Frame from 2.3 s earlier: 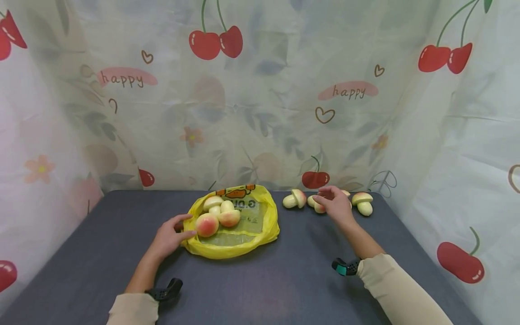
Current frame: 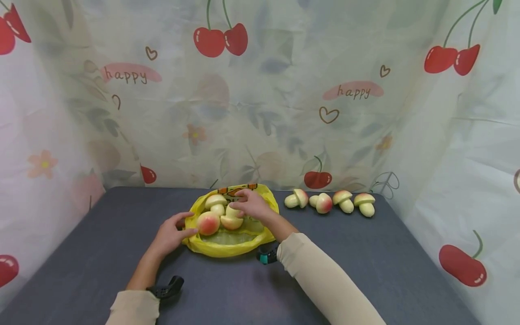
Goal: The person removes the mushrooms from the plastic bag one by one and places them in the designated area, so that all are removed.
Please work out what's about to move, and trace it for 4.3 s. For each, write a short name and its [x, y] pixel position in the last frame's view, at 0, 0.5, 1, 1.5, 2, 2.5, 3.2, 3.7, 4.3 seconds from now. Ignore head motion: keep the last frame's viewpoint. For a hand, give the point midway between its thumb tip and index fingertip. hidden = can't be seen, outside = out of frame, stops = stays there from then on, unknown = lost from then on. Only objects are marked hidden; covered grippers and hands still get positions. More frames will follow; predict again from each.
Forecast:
cream toy mushroom with pink cap: [232, 218] [232, 221] [236, 210] [255, 200] [275, 200] [289, 206] [294, 214] [298, 217] [298, 216]
right hand: [233, 199] [229, 210] [236, 201] [257, 192] [278, 195] [290, 200] [294, 212] [299, 217] [300, 219]

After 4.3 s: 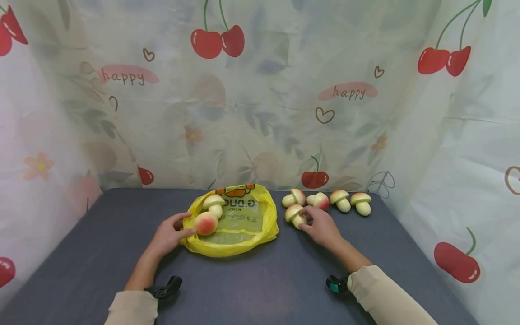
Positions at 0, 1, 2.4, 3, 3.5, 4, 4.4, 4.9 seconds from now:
right hand: [297, 218] [302, 209] [236, 199] [209, 211] [212, 215] [212, 216] [210, 220] [211, 222]

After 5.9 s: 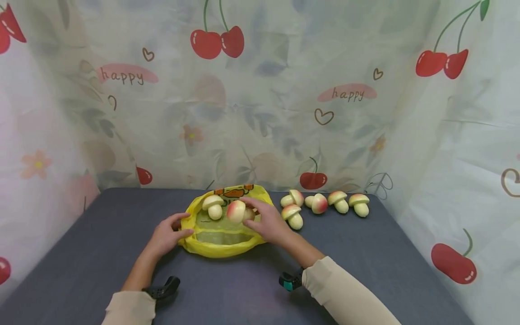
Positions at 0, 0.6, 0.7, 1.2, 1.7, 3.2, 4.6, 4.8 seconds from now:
cream toy mushroom with pink cap: [239, 212] [270, 197] [273, 197] [300, 194] [314, 202] [316, 219] stops
right hand: [242, 208] [273, 197] [278, 197] [302, 194] [314, 199] [318, 213] [304, 177] [292, 171]

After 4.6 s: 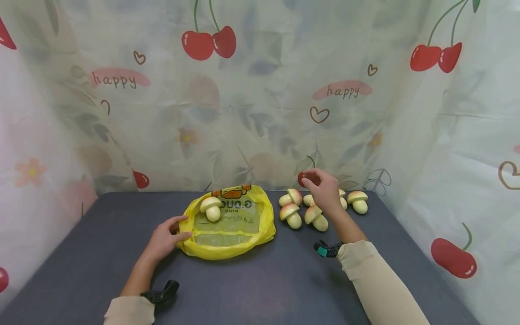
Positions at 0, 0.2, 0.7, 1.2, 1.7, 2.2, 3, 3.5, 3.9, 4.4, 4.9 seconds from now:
cream toy mushroom with pink cap: [211, 208] [211, 208] [211, 208] [211, 208] [211, 208] [210, 212] [218, 218] [229, 211] [243, 206] [276, 209] [312, 220]
right hand: [301, 176] [289, 171] [260, 173] [232, 188] [214, 200] [208, 210] [218, 215] [228, 208] [242, 205] [273, 207] [309, 219]

